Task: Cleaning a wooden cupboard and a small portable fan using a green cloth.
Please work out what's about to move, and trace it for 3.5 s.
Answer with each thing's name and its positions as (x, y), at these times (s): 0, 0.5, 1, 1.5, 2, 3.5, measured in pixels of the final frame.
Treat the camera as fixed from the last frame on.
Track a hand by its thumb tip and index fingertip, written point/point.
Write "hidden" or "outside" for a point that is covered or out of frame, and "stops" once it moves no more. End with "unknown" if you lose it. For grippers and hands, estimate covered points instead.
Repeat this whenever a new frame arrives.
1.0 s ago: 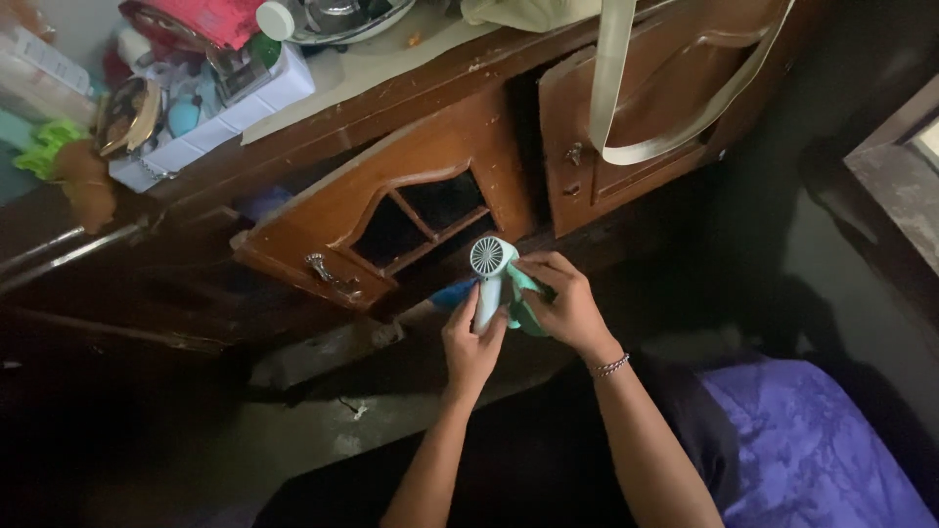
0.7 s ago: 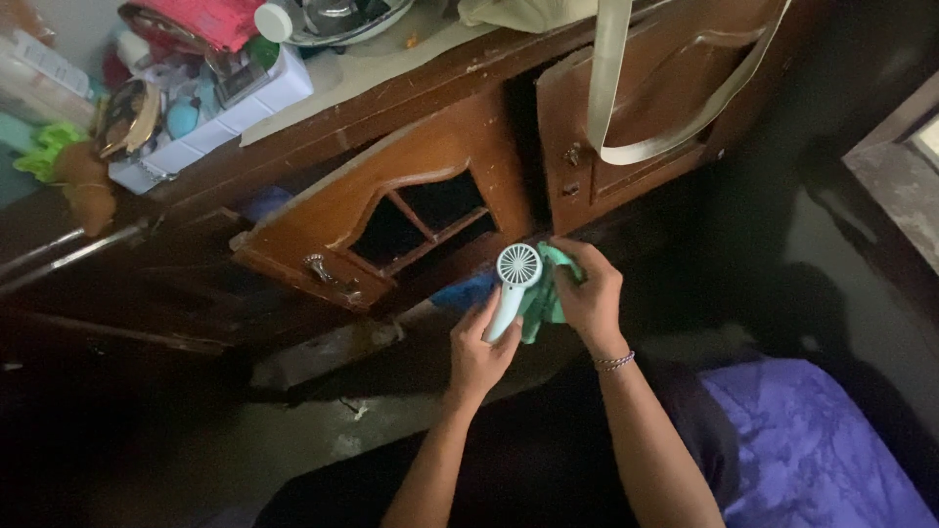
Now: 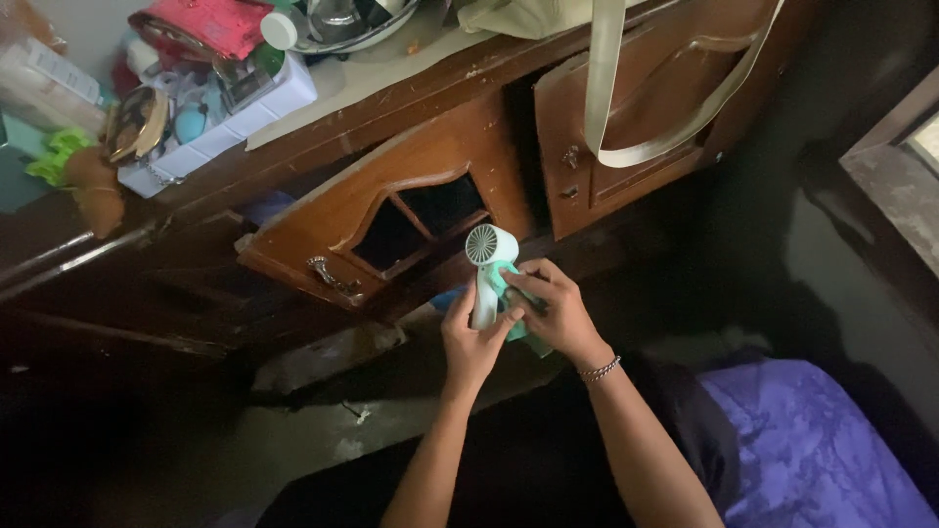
green cloth: (514, 304) (500, 331) (501, 324) (515, 321) (516, 311) (511, 338)
left hand: (519, 307)/(487, 272) (508, 310)/(470, 271) (461, 291)/(477, 282) (463, 286)/(474, 273) (497, 311)/(476, 276) (488, 316)/(472, 276)
right hand: (511, 296)/(505, 272) (504, 328)/(482, 300) (505, 314)/(491, 292) (515, 311)/(499, 289) (514, 301)/(507, 276) (504, 319)/(489, 293)

